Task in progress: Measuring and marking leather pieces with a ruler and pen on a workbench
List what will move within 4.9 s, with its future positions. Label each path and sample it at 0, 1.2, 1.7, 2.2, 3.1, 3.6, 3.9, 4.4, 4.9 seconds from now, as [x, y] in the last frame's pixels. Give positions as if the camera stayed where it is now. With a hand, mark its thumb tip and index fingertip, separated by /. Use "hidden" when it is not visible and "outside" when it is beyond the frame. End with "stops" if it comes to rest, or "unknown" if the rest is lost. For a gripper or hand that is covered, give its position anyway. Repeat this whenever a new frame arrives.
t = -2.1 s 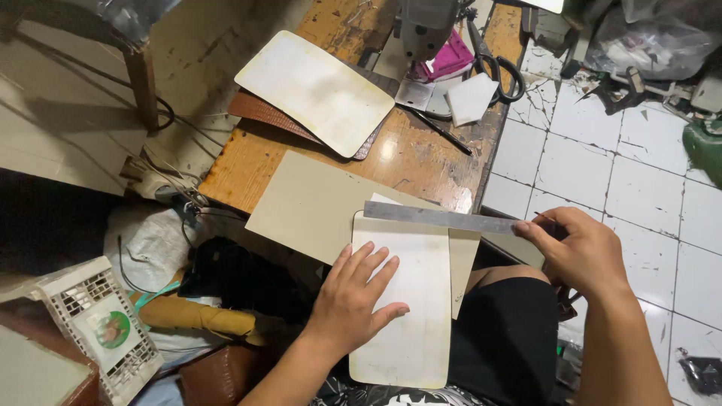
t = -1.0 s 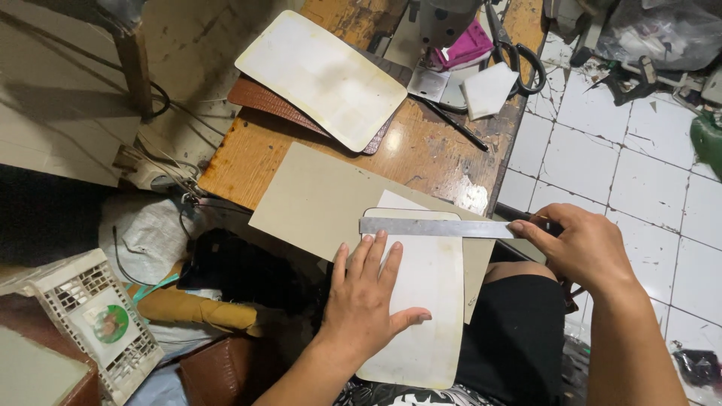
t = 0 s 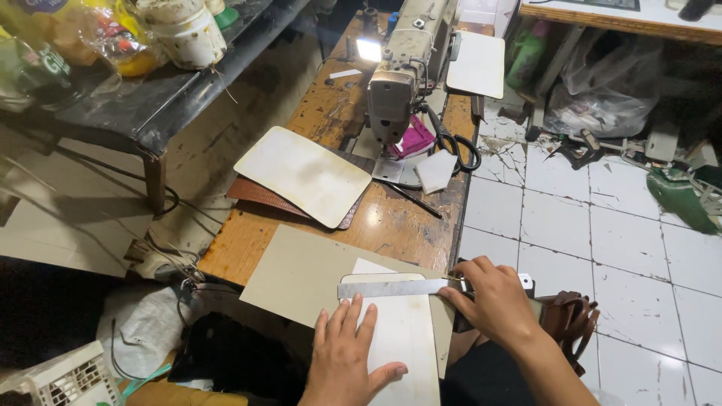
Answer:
thin marking pen: hidden hidden hidden hidden hidden hidden hidden [474, 266] [427, 277]
left hand: [405, 368]/[372, 307] [407, 369]/[371, 307] [406, 372]/[370, 307] [406, 372]/[371, 306] [409, 362]/[371, 304] [411, 357]/[377, 297] stops
right hand: [442, 291]/[455, 274] [447, 291]/[458, 280] [452, 288]/[464, 284] [449, 287]/[463, 285] [448, 286]/[464, 286] [449, 287]/[465, 285] [452, 283]/[465, 279] [457, 264]/[443, 271] [424, 268]/[412, 282]

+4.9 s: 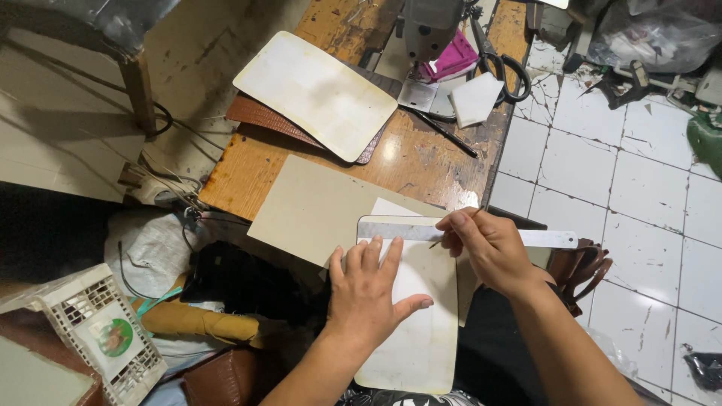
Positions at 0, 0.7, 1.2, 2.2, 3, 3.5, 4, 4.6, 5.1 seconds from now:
thin marking pen: [458, 226] [438, 222] [440, 225] [443, 224] [451, 223] [459, 223] [455, 225] stops
right hand: [457, 215]/[439, 229] [419, 226]/[418, 223] [419, 226]/[421, 228] [423, 225]/[425, 226] [434, 222]/[433, 224] [441, 220]/[441, 224] [436, 223]/[437, 227] stops

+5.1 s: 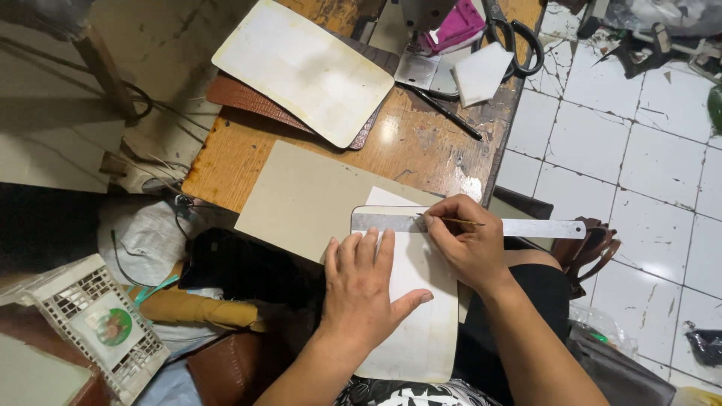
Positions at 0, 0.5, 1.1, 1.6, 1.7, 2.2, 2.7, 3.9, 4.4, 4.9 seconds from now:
thin marking pen: [451, 219] [449, 219] [450, 220] [450, 220] [451, 219] [452, 220] [452, 220] [450, 220] [449, 221] [626, 237]
right hand: [430, 215]/[431, 220] [428, 216]/[430, 219] [428, 216]/[431, 220] [429, 216]/[432, 220] [429, 216]/[431, 220] [430, 216]/[433, 220] [431, 216]/[432, 220] [429, 217]/[429, 220] [431, 218]/[430, 221] [592, 213]/[576, 197]

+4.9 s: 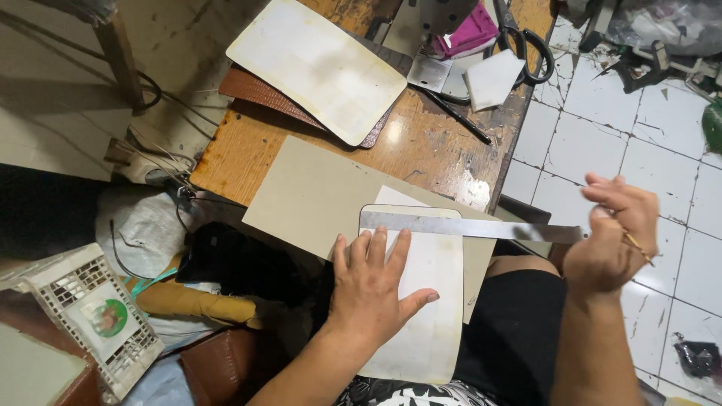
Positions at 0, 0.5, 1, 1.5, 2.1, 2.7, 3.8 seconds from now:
thin marking pen: [632, 241] [624, 233] [618, 227] [616, 212] [644, 212] [441, 202] [441, 206]
right hand: [599, 217]/[584, 202] [587, 217]/[589, 207] [572, 224]/[574, 228] [571, 211]/[574, 220] [677, 198]/[600, 201] [417, 206]/[416, 208] [424, 212]/[422, 215]

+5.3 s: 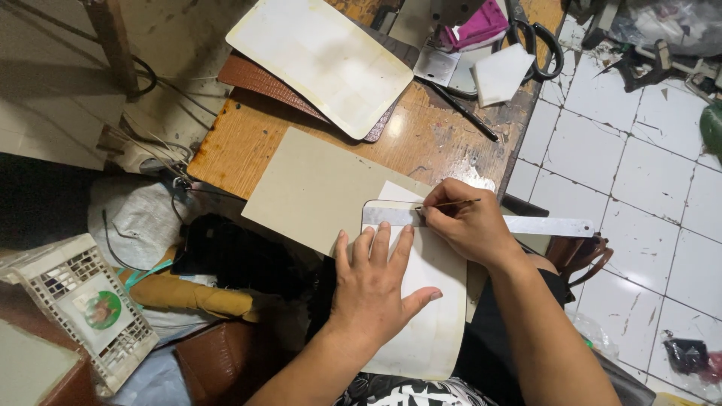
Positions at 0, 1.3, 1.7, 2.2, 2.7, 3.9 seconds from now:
steel ruler: [478, 222] [480, 224] [479, 223] [480, 224] [476, 225] [517, 228]
thin marking pen: [448, 204] [450, 204] [450, 207] [536, 197] hidden hidden
right hand: [429, 210]/[429, 213] [429, 207]/[429, 213] [434, 212]/[430, 215] [522, 181]/[504, 166] [525, 227]/[535, 235] [560, 218]/[591, 244]

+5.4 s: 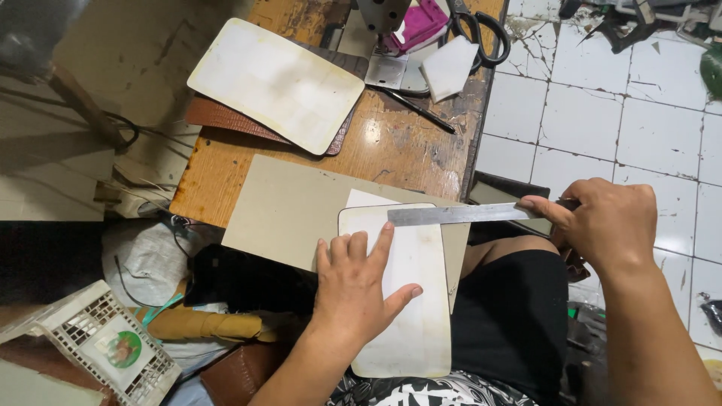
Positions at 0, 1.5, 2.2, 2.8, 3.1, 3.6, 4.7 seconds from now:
steel ruler: [487, 213] [489, 214] [450, 215] [445, 214] [445, 215] [446, 214] [452, 193]
left hand: [420, 289]/[387, 225] [420, 288]/[387, 227] [419, 288]/[373, 237] stops
right hand: [527, 203]/[575, 214] [524, 205]/[579, 229] [478, 201]/[515, 208] [470, 204]/[526, 221] [471, 205]/[527, 220] [474, 205]/[524, 212] [488, 192]/[509, 213]

